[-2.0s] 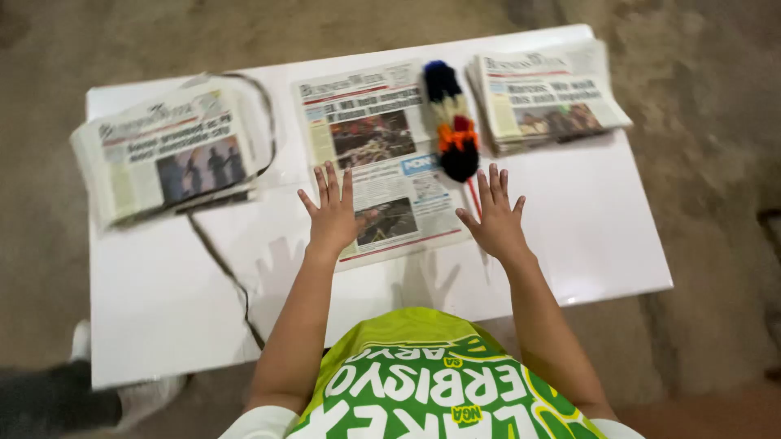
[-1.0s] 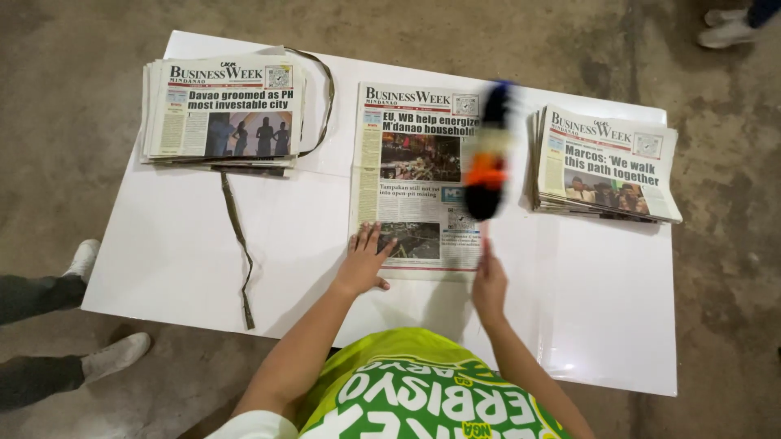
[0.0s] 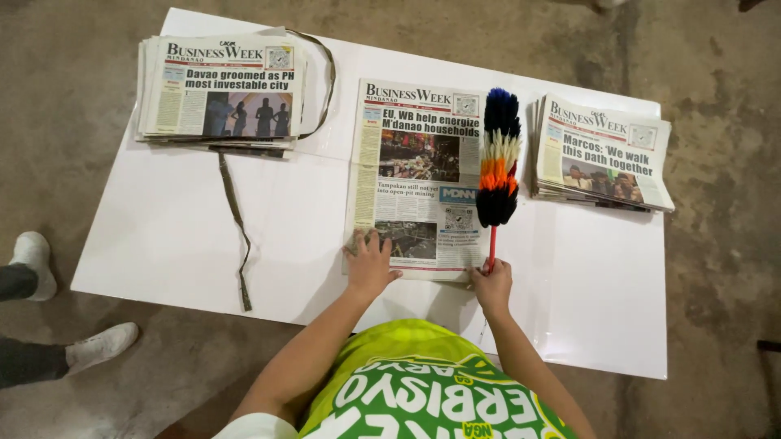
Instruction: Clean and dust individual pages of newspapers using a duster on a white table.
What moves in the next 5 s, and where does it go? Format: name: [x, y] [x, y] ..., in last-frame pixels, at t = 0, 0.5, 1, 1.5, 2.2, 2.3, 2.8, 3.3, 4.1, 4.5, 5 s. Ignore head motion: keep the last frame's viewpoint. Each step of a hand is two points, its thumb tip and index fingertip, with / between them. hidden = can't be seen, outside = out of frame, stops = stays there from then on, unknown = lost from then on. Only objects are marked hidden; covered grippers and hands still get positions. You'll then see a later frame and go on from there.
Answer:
multicolored feather duster with red handle: [498, 176] [569, 153] [603, 144] [526, 122] [457, 118] [447, 117] [535, 129] [549, 139] [626, 183] [601, 151] [291, 216]
newspaper with 'EU, WB help energize' headline: [419, 180] [425, 195] [433, 193] [396, 193] [351, 185] [354, 185] [375, 173] [383, 176] [383, 187] [365, 174] [378, 183]
left hand: [399, 273]/[386, 240] [460, 265]/[457, 236] [435, 231]/[413, 194] [396, 236]/[392, 231] [378, 240]/[377, 245] [383, 247]/[374, 244] [331, 205]/[328, 204] [351, 218]/[340, 214] [275, 203]/[258, 202] [229, 281]/[237, 279] [260, 223]/[246, 225]
right hand: [467, 270]/[482, 273] [465, 251]/[489, 251] [490, 236]/[516, 250] [435, 229]/[461, 245] [392, 231]/[415, 240] [392, 238]/[413, 226] [455, 227]/[474, 233] [457, 233]/[474, 225] [520, 234]/[538, 230] [531, 220]/[541, 227] [383, 272]/[371, 253]

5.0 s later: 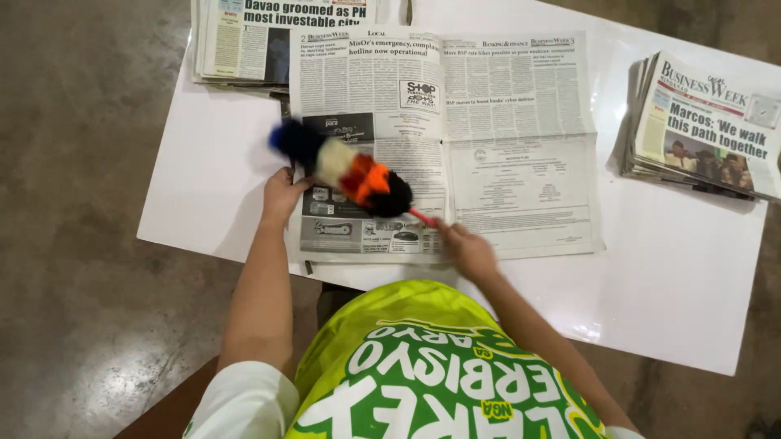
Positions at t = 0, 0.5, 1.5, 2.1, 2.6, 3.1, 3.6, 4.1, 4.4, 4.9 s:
multicolored feather duster with red handle: [364, 179] [486, 96] [570, 153] [673, 96] [627, 134] [712, 85] [561, 34] [540, 36] [572, 32] outside
newspaper with 'EU, WB help energize' headline: [443, 144] [446, 135] [442, 132] [442, 132] [441, 133] [437, 131] [444, 129] [440, 131] [445, 128] [456, 127]
left hand: [316, 180]/[301, 181] [308, 162]/[301, 178] [307, 156]/[299, 174] [304, 155]/[299, 166] [304, 156]/[299, 170] [361, 140]/[351, 126] [491, 178]/[488, 105] [474, 162]/[467, 106] [480, 187]/[464, 117] [346, 154]/[339, 133]
right hand: [447, 242]/[436, 221] [507, 202]/[498, 199] [554, 251]/[559, 234] [627, 205]/[633, 201] [549, 222]/[586, 220] [547, 197]/[565, 204] [464, 216]/[497, 169] [464, 217]/[507, 225] [464, 219]/[516, 229] [597, 193]/[617, 217]

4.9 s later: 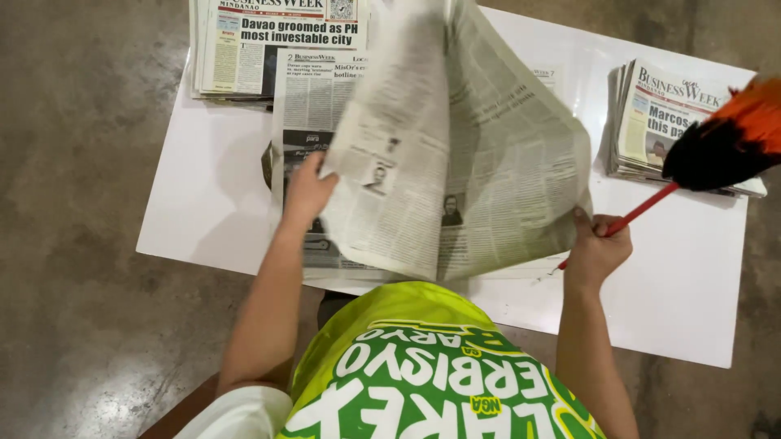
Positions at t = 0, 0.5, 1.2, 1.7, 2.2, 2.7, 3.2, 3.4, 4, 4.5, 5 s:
multicolored feather duster with red handle: [738, 128] [594, 93] [548, 124] [426, 151] [408, 146] [553, 121] [622, 177] [643, 138] [617, 132] [457, 124] [379, 142]
newspaper with 'EU, WB help energize' headline: [442, 152] [428, 163] [444, 154] [446, 156] [456, 155] [457, 160] [458, 157] [457, 156] [455, 157] [455, 163] [462, 163]
left hand: [338, 180]/[331, 160] [302, 184]/[282, 188] [309, 203]/[299, 203] [316, 213]/[307, 211] [336, 198]/[336, 187] [337, 205]/[331, 176] [338, 205]/[332, 175] [336, 203]/[332, 174] [336, 203]/[331, 173] [331, 199]/[333, 180] [343, 186]/[330, 183]
right hand: [579, 210]/[598, 233] [539, 215]/[545, 206] [561, 218]/[560, 193] [495, 234]/[485, 219] [484, 225]/[466, 201] [543, 224]/[544, 203] [604, 272]/[620, 259] [604, 233]/[602, 243] [559, 231]/[595, 220] [426, 253]/[440, 247] [430, 237]/[431, 232]

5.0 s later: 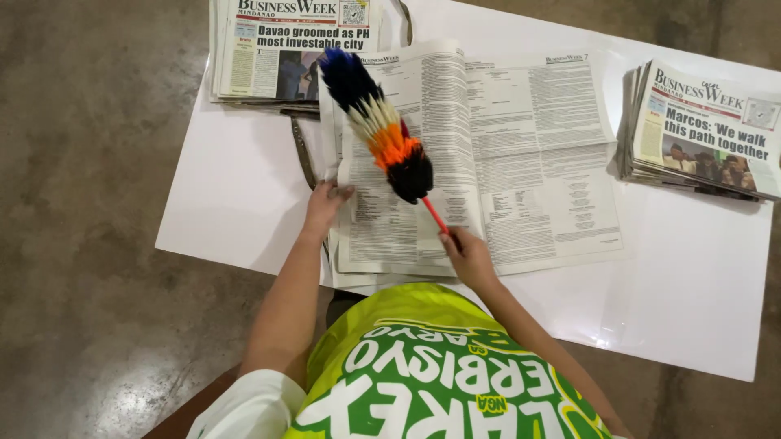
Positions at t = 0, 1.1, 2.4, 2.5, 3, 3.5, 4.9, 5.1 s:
multicolored feather duster with red handle: [390, 144] [592, 174] [593, 137] [587, 134] [608, 105] [386, 156] [630, 159] [648, 160]
newspaper with 'EU, WB help energize' headline: [473, 165] [470, 171] [462, 170] [457, 171] [461, 167] [458, 167] [455, 168] [461, 168]
left hand: [354, 187]/[342, 184] [342, 189]/[332, 193] [321, 187]/[304, 171] [316, 187]/[300, 170] [341, 190]/[338, 176] [367, 161]/[332, 140] [321, 178]/[306, 173] [322, 176]/[295, 156]
right hand: [440, 239]/[441, 233] [576, 261]/[583, 251] [565, 232]/[577, 237] [560, 232]/[576, 236] [541, 221]/[551, 209] [425, 257]/[427, 264] [606, 258]/[613, 255] [585, 244]/[605, 247]

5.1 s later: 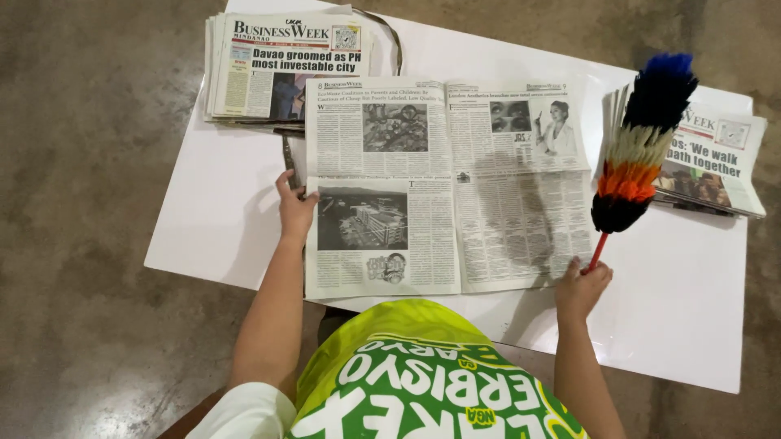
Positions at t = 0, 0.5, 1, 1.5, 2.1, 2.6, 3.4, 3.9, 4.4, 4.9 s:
multicolored feather duster with red handle: [630, 178] [636, 156] [637, 107] [592, 117] [375, 211] [541, 159] [607, 175] [604, 84] [595, 124] [424, 188]
newspaper with 'EU, WB help energize' headline: [451, 185] [451, 182] [441, 176] [441, 180] [442, 186] [444, 185] [451, 184] [427, 188] [359, 166] [374, 180]
left hand: [315, 193]/[289, 174] [316, 195]/[315, 182] [398, 186]/[387, 163] [350, 174]/[335, 182] [320, 220]/[300, 216] [329, 203]/[302, 199] [319, 190]/[304, 185] [463, 207]/[447, 154] [290, 199]/[277, 200] [309, 225]/[301, 218]
right hand: [573, 259]/[593, 263] [566, 266]/[577, 261] [519, 227]/[533, 214] [544, 227]/[525, 228] [458, 260]/[445, 244] [551, 252]/[554, 236] [572, 272]/[583, 273] [470, 245]/[492, 233] [551, 225]/[520, 224] [485, 251]/[482, 239]

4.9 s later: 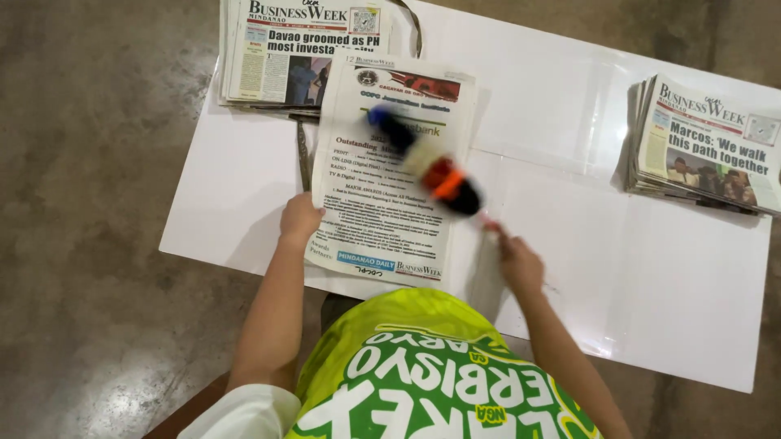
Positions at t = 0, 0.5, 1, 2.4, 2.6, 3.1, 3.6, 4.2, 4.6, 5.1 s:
multicolored feather duster with red handle: [439, 178] [395, 176] [577, 148] [420, 196] [542, 155] [506, 167] [519, 180] [567, 161] [780, 205] outside
newspaper with 'EU, WB help energize' headline: [388, 168] [393, 174] [413, 182] [447, 178] [448, 187] [448, 200] [462, 202] [465, 185] [501, 178] outside
left hand: [322, 212]/[314, 205] [346, 166]/[321, 137] [365, 170]/[355, 156] [409, 239]/[406, 228] [402, 247]/[407, 238] [412, 277]/[425, 262] [403, 171]/[404, 138] [397, 182]/[392, 162] [455, 151]/[456, 141] outside
right hand: [500, 244]/[497, 231] [471, 239]/[459, 218] [560, 239]/[566, 225] [489, 254]/[484, 243] [553, 247]/[554, 226] [520, 259]/[523, 234] [525, 270]/[532, 251] [553, 248]/[550, 250] [696, 286]/[673, 289] outside

